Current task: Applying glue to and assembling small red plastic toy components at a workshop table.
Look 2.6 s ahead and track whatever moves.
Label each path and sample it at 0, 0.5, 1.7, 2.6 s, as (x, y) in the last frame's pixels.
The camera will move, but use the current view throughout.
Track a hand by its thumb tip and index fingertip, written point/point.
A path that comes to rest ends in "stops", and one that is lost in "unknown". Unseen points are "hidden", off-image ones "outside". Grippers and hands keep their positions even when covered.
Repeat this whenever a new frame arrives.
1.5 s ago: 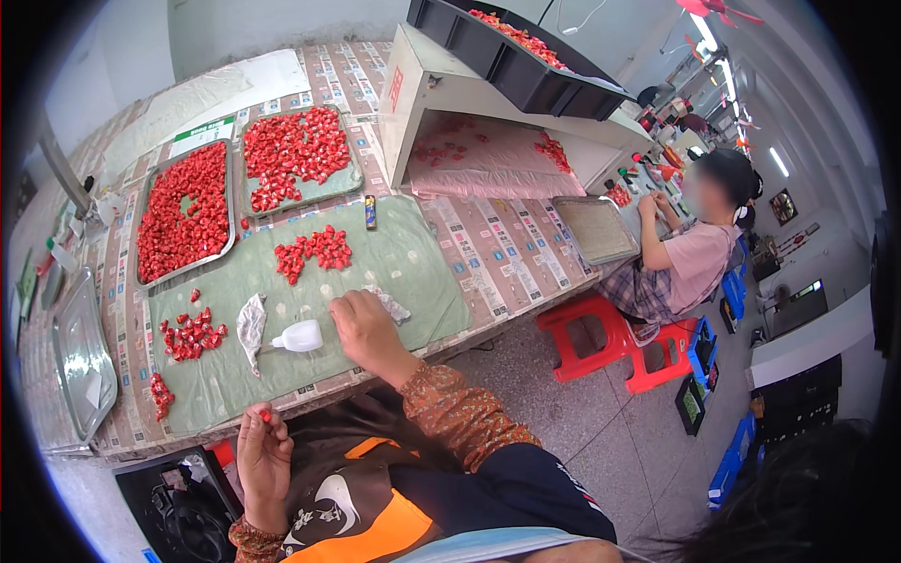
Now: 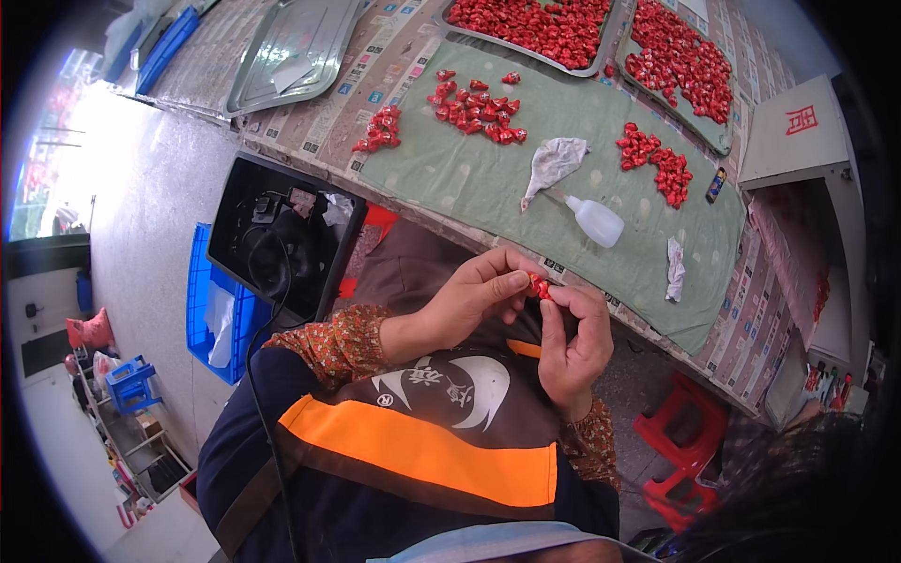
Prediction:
small red plastic toy component: (539, 286) (537, 290) (536, 298) (548, 312)
left hand: (521, 274)/(537, 273) (522, 279)/(529, 281) (524, 293)/(531, 288) (537, 307)/(544, 303)
right hand: (550, 302)/(558, 291) (547, 304)/(555, 293) (541, 309)/(552, 301) (553, 321)/(560, 312)

